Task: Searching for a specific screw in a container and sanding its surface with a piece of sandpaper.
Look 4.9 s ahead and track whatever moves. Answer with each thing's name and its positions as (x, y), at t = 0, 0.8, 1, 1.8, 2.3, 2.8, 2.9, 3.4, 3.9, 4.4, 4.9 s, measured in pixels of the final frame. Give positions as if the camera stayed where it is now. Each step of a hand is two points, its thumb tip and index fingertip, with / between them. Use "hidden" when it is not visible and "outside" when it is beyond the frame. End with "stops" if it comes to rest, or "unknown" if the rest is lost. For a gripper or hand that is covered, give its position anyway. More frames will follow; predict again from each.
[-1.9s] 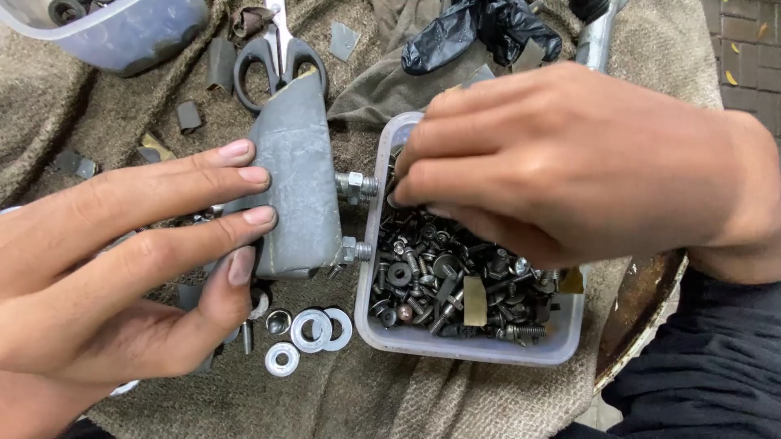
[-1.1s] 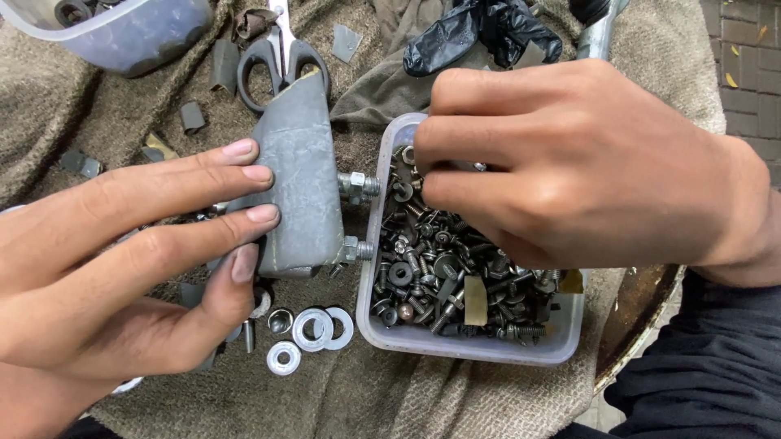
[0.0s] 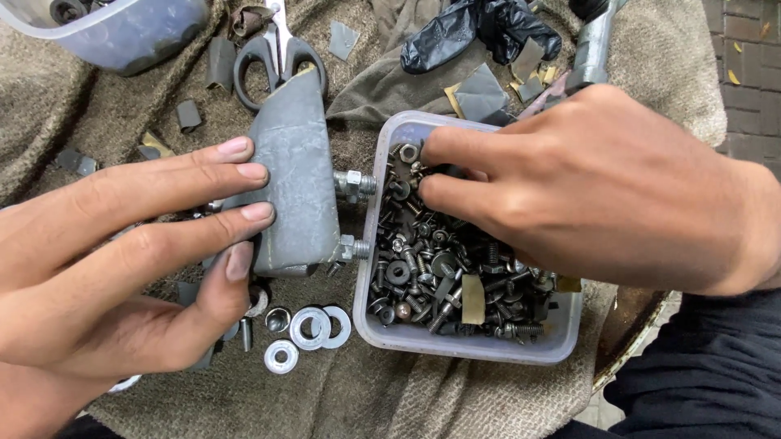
right hand: (481, 175)/(475, 192) (508, 138)/(489, 165) (516, 131)/(466, 151) (503, 161)/(526, 187) (515, 167)/(539, 189) (503, 150)/(506, 174) (486, 165)/(498, 185) (511, 184)/(429, 175) (528, 177)/(448, 141) (516, 172)/(432, 129) (498, 170)/(499, 162)

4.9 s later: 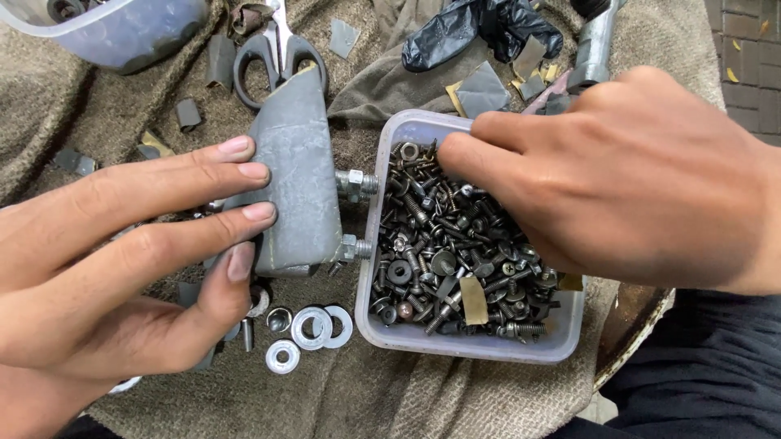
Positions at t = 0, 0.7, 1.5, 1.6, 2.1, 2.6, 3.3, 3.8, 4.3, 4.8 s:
clear plastic tub of dark screws: (472, 239) (472, 239) (472, 239) (472, 239) (474, 238) (478, 243) (483, 233) (482, 239) (485, 250) (486, 246)
left hand: (234, 241)/(257, 212) (236, 234)/(254, 211) (237, 229)/(259, 210) (234, 238)/(258, 214) (247, 227)/(260, 205) (253, 276)/(260, 213) (260, 239)/(276, 211) (260, 220)/(280, 205) (251, 218)/(271, 204) (255, 225)/(268, 197)
right hand: (500, 169)/(501, 160) (532, 157)/(427, 128) (559, 199)/(426, 148) (612, 175)/(473, 155) (497, 237)/(506, 166) (536, 280)/(517, 189) (537, 236)/(533, 191) (475, 372)/(437, 260) (498, 369)/(472, 301) (548, 151)/(570, 176)

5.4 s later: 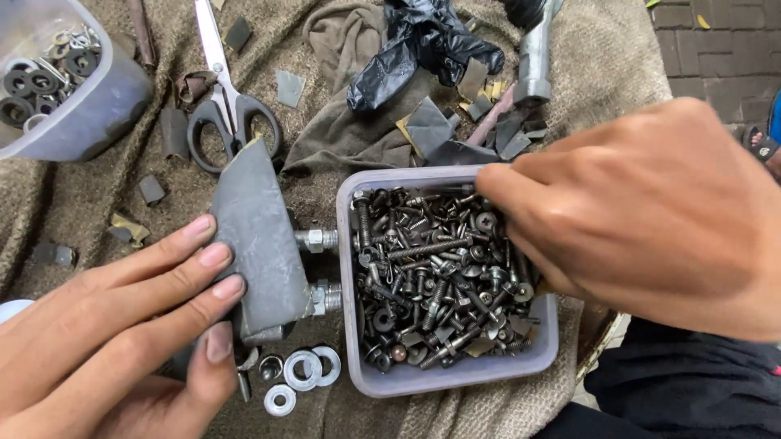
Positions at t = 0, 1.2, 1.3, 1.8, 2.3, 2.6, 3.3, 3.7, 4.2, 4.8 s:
left hand: (219, 316)/(235, 282) (217, 307)/(233, 281) (215, 310)/(232, 282) (215, 314)/(231, 282) (216, 319)/(231, 282) (213, 314)/(229, 282) (211, 310)/(225, 281) (213, 311)/(227, 282) (214, 312)/(228, 282) (186, 432)/(216, 344)
right hand: (515, 190)/(569, 224) (471, 186)/(435, 200) (448, 177)/(461, 211) (403, 168)/(423, 197) (413, 166)/(428, 200) (402, 197)/(398, 192) (424, 178)/(444, 200) (412, 172)/(434, 190) (427, 161)/(435, 180) (267, 429)/(265, 401)

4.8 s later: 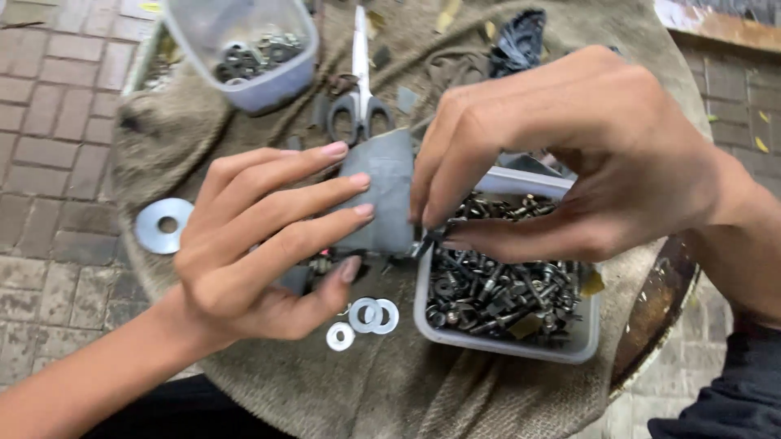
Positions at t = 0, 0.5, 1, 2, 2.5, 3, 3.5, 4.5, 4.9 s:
dark flange-head bolt: (432, 235) (353, 273) (370, 234) (342, 211) (343, 213) (333, 202) (265, 126) (387, 193) (446, 88)
left hand: (350, 258)/(368, 217) (355, 278)/(341, 254) (377, 235)/(368, 214) (321, 217)/(330, 197) (323, 218)/(331, 199) (326, 210)/(320, 193) (249, 132)/(255, 95) (383, 221)/(358, 171) (373, 273)/(367, 226)
right hand: (430, 245)/(434, 226) (375, 264)/(378, 239) (382, 237)/(384, 212) (438, 127)/(396, 141) (442, 148)/(393, 137) (407, 128)/(431, 129) (425, 117)/(428, 135) (394, 200)/(387, 151) (453, 93)/(435, 87)

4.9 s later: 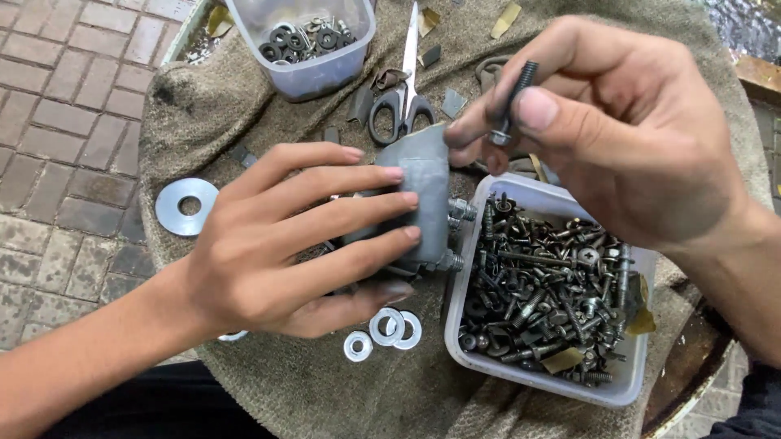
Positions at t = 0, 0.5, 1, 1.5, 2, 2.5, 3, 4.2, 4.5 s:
dark flange-head bolt: (514, 102) (447, 156) (416, 189) (417, 236) (421, 231) (431, 202) (430, 184) (425, 227) (428, 198)
left hand: (415, 288)/(412, 236) (401, 269)/(386, 241) (386, 268)/(386, 248) (392, 274)/(384, 254) (398, 277)/(386, 256) (399, 276)/(381, 254) (373, 283)/(378, 254) (364, 281)/(384, 257) (374, 280)/(382, 256)
right hand: (524, 108)/(500, 101) (425, 173)/(433, 155) (398, 200)/(404, 180) (409, 250)/(410, 225) (410, 245)/(412, 224) (420, 212)/(419, 189) (428, 190)/(420, 183) (420, 229)/(414, 219) (423, 208)/(414, 208)

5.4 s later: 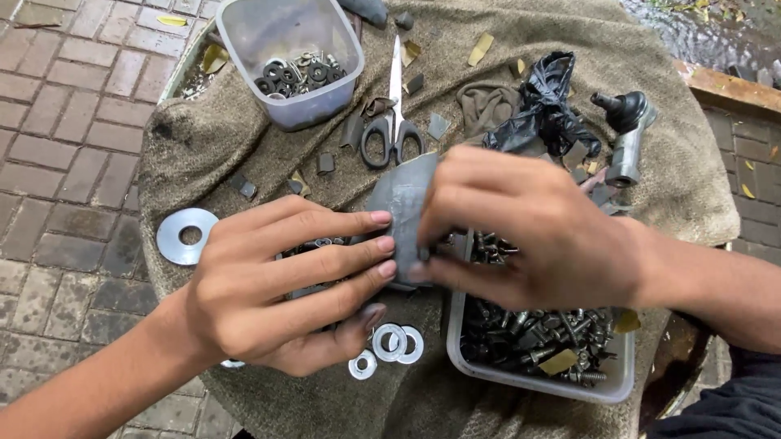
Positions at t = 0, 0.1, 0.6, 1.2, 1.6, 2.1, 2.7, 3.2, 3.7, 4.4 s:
dark flange-head bolt: (428, 251) (434, 221) (434, 229) (439, 229) (436, 237) (430, 234) (429, 258) (442, 169) (444, 180) (428, 222)
right hand: (407, 267)/(425, 253) (414, 238)/(429, 227) (408, 251)/(430, 233) (414, 248)/(431, 227) (412, 260)/(426, 235) (411, 249)/(430, 243) (410, 272)/(427, 264) (423, 182)/(453, 177) (453, 199)/(437, 173) (432, 221)/(418, 218)

